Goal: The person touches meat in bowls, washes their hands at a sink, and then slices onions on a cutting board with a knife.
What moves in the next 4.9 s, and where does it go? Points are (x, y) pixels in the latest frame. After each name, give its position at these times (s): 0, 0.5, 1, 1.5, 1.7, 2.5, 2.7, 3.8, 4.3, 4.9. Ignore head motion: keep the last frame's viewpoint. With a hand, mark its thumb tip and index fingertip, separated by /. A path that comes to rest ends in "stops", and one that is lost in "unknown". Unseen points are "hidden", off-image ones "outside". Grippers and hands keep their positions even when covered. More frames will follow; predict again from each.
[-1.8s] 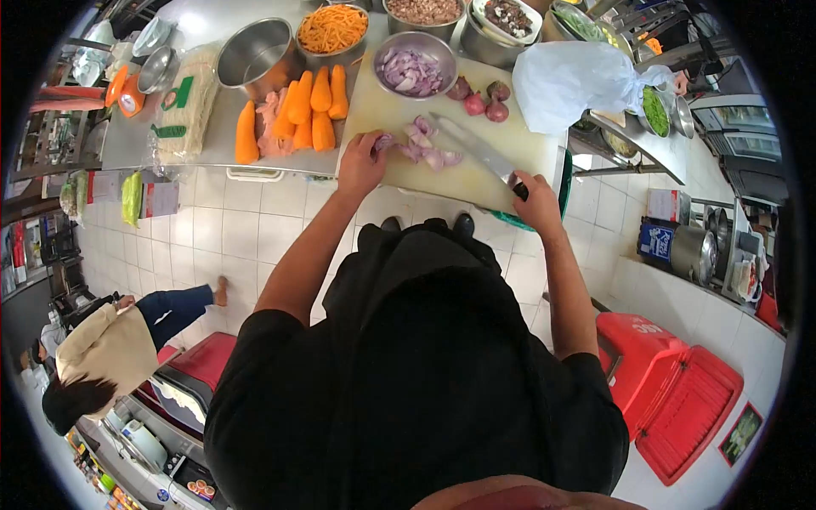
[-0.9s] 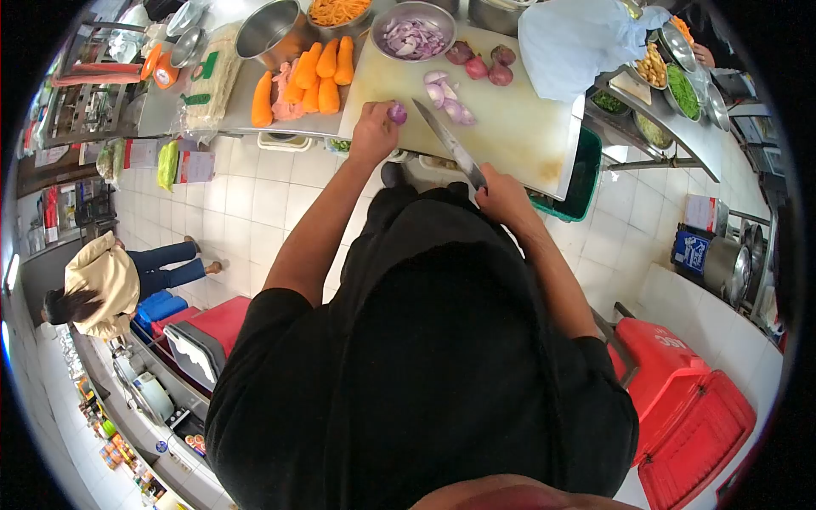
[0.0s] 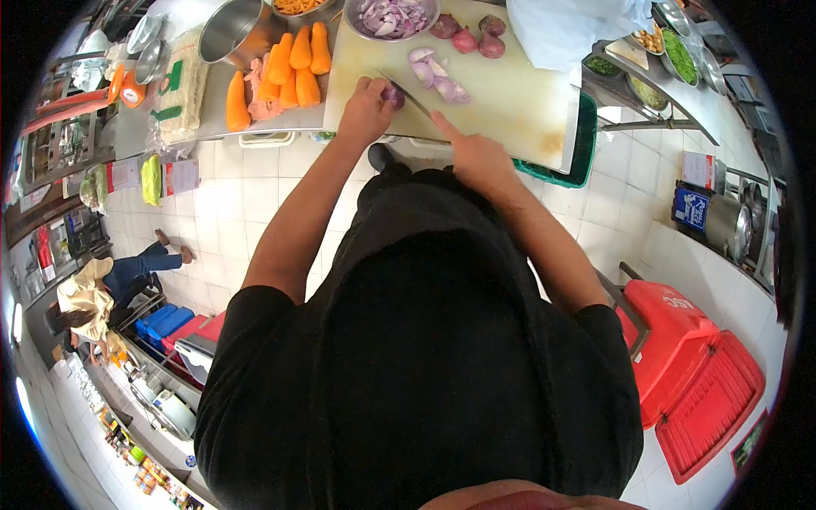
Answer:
black-handled kitchen knife: (428, 115) (421, 115) (424, 109) (420, 109) (419, 110) (440, 118) (438, 118) (415, 110) stops
right hand: (462, 158)/(440, 114) (459, 160)/(435, 116) (454, 156)/(435, 111) (452, 155)/(435, 110) (448, 161)/(434, 115) (480, 158)/(453, 116) (477, 165)/(449, 118) (451, 156)/(427, 112) (445, 154)/(426, 111) (455, 157)/(427, 112)

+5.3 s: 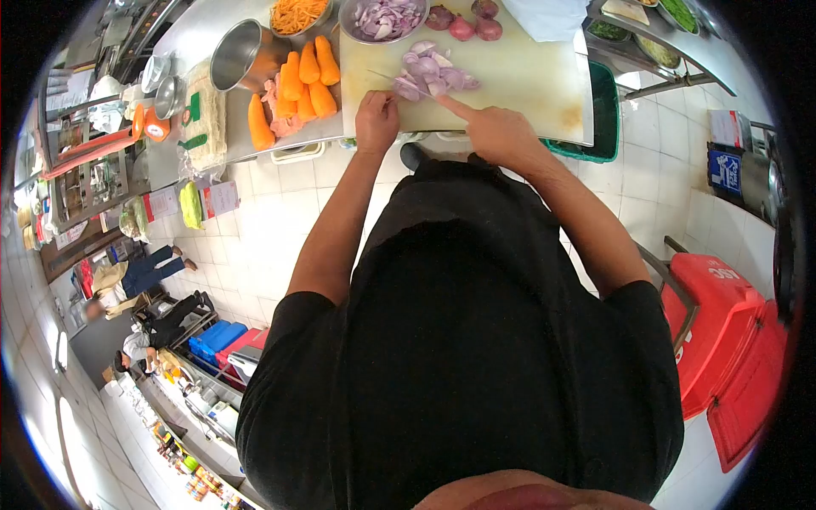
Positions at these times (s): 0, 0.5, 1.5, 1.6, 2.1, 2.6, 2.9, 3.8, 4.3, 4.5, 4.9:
black-handled kitchen knife: (427, 96) (495, 101) (508, 124) (486, 122) (434, 119) (401, 21) (420, 6) (455, 133) (457, 84) (493, 66) (562, 128)
pile of red onion slices: (431, 73) (431, 67) (444, 81) (440, 82) (407, 87) (375, 15) (382, 7) hidden hidden hidden hidden
left hand: (393, 102)/(392, 94) (429, 102)/(438, 75) (442, 79)/(425, 51) (448, 80)/(430, 52) (427, 78)/(406, 61) outside outside (404, 104)/(403, 90) (364, 34)/(370, 23) (362, 29)/(361, 17) (453, 38)/(452, 21)
right hand: (471, 132)/(443, 98) (525, 120)/(505, 87) (519, 149)/(510, 141) (495, 141)/(489, 138) (438, 136)/(434, 131) (404, 38)/(411, 34) (424, 21)/(425, 16) (479, 152)/(462, 137) (471, 97)/(448, 80) (505, 88)/(488, 65) (568, 162)/(564, 142)

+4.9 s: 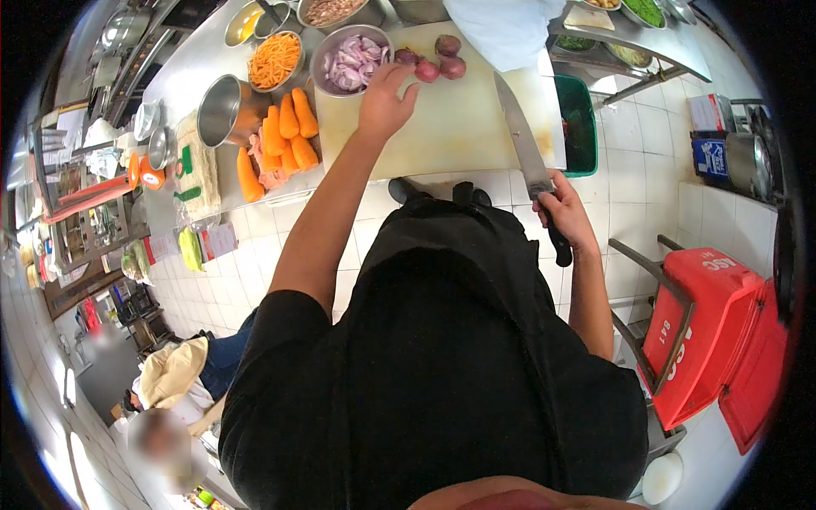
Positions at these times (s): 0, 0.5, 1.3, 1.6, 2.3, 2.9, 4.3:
black-handled kitchen knife: (530, 161) (533, 174) (496, 181) (487, 168) (473, 147) (488, 149) (444, 145)
whole red onion: (453, 68) (454, 74) (436, 129) (435, 129) (431, 128) (424, 129) (407, 125)
left hand: (417, 86)/(414, 68) (445, 79)/(448, 66) (441, 137)/(430, 123) (438, 135)/(430, 119) (434, 128)/(428, 118) (420, 131)/(415, 116) (411, 122)/(403, 114)
right hand: (539, 194)/(534, 174) (535, 212)/(535, 190) (517, 213)/(516, 192) (514, 210)/(499, 163) (507, 190)/(481, 146) (505, 192)/(492, 146) (479, 193)/(456, 147)

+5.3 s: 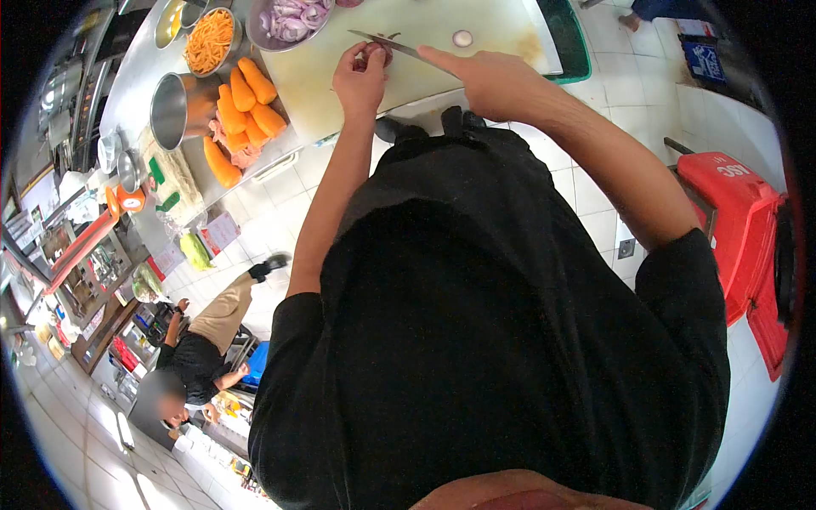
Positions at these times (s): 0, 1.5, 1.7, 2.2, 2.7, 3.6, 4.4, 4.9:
black-handled kitchen knife: (413, 52) (411, 66) (423, 62) (437, 67) (421, 43) (426, 36) stops
whole red onion: (376, 55) (368, 60) (351, 62) (372, 63) (377, 64) (410, 60) (410, 53) (417, 50)
left hand: (381, 51)/(369, 45) (363, 59)/(350, 53) (336, 67)/(336, 57) (349, 66)/(360, 50) (360, 63)/(374, 51) (388, 59)/(414, 51) (395, 57)/(409, 43) (403, 52)/(412, 35)
right hand: (478, 86)/(422, 50) (443, 102)/(416, 55) (457, 97)/(430, 54) (453, 85)/(447, 81) (462, 61)/(437, 75) (456, 48)/(418, 43) (451, 41)/(434, 52) (449, 53)/(430, 45)

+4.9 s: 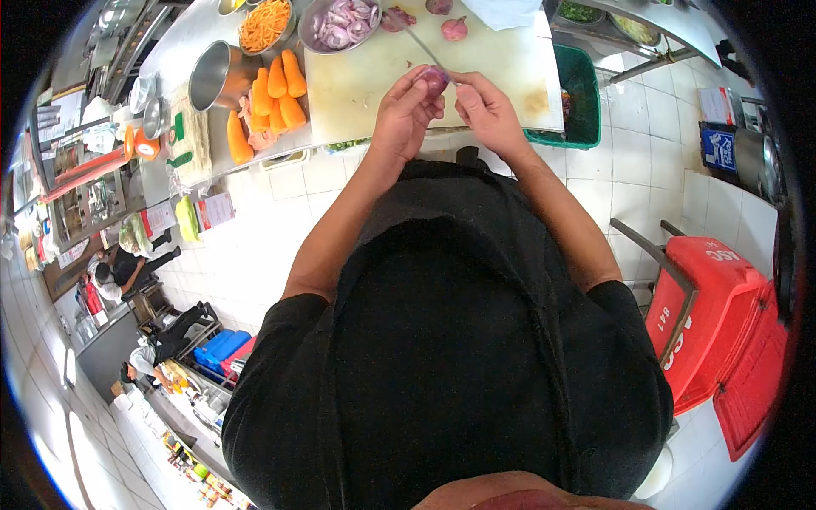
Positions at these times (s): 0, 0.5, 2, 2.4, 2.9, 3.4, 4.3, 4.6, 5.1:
black-handled kitchen knife: (440, 66) (429, 56) (410, 53) (383, 67) (358, 69) (381, 56) (406, 84) (393, 128) (444, 126)
whole red onion: (432, 82) (416, 79) (388, 86) (382, 88) (371, 85) (365, 84) (307, 99) (295, 99) (312, 101)
red onion skin: hidden hidden (397, 73) (389, 73) (379, 74) (368, 75) (408, 51) stops
left hand: (419, 81)/(432, 68) (402, 78)/(416, 66) (378, 82)/(395, 71) (377, 85)/(394, 74) (355, 88)/(374, 74) (359, 88)/(368, 72) (304, 107)/(304, 89) (293, 106)/(290, 91) (311, 106)/(309, 91)
right hand: (455, 88)/(444, 80) (437, 68)/(430, 65) (421, 56)/(417, 76) (395, 77)/(395, 87) (370, 79)/(371, 95) (389, 60)/(387, 80) (418, 96)/(425, 108) (410, 135)/(419, 148) (456, 131)/(451, 150)

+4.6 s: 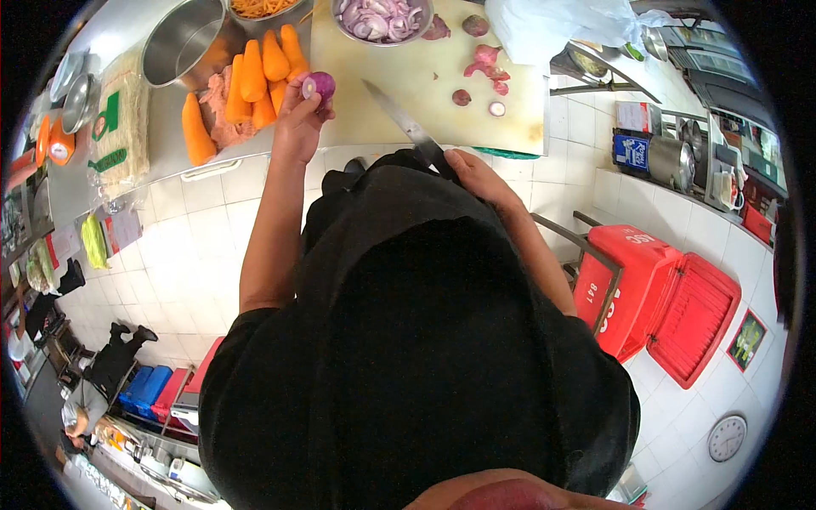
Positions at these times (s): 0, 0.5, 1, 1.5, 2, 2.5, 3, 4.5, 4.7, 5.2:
black-handled kitchen knife: (422, 140) (472, 147) (555, 161) (482, 152) (564, 179) (490, 164) (449, 155) (434, 141) (429, 134) (400, 126)
whole red onion: (318, 87) (337, 93) (337, 96) (339, 97) (341, 96) (341, 97) (338, 97) (359, 112) (358, 101) (352, 97)
red onion skin: (491, 74) (491, 74) (575, 99) hidden hidden hidden hidden hidden hidden hidden
left hand: (317, 95)/(310, 75) (338, 100)/(331, 80) (340, 102)/(333, 83) (343, 103)/(335, 85) (345, 103)/(338, 85) (344, 103)/(338, 85) (342, 103)/(335, 87) (365, 122)/(356, 96) (364, 110)/(355, 86) (354, 110)/(343, 90)
right hand: (448, 152)/(443, 164) (488, 154)/(473, 169) (562, 167)/(547, 174) (499, 159)/(486, 173) (553, 186)/(554, 190) (501, 184)/(501, 163) (467, 174)/(462, 153) (453, 171)/(447, 139) (446, 167)/(448, 127) (430, 162)/(414, 119)

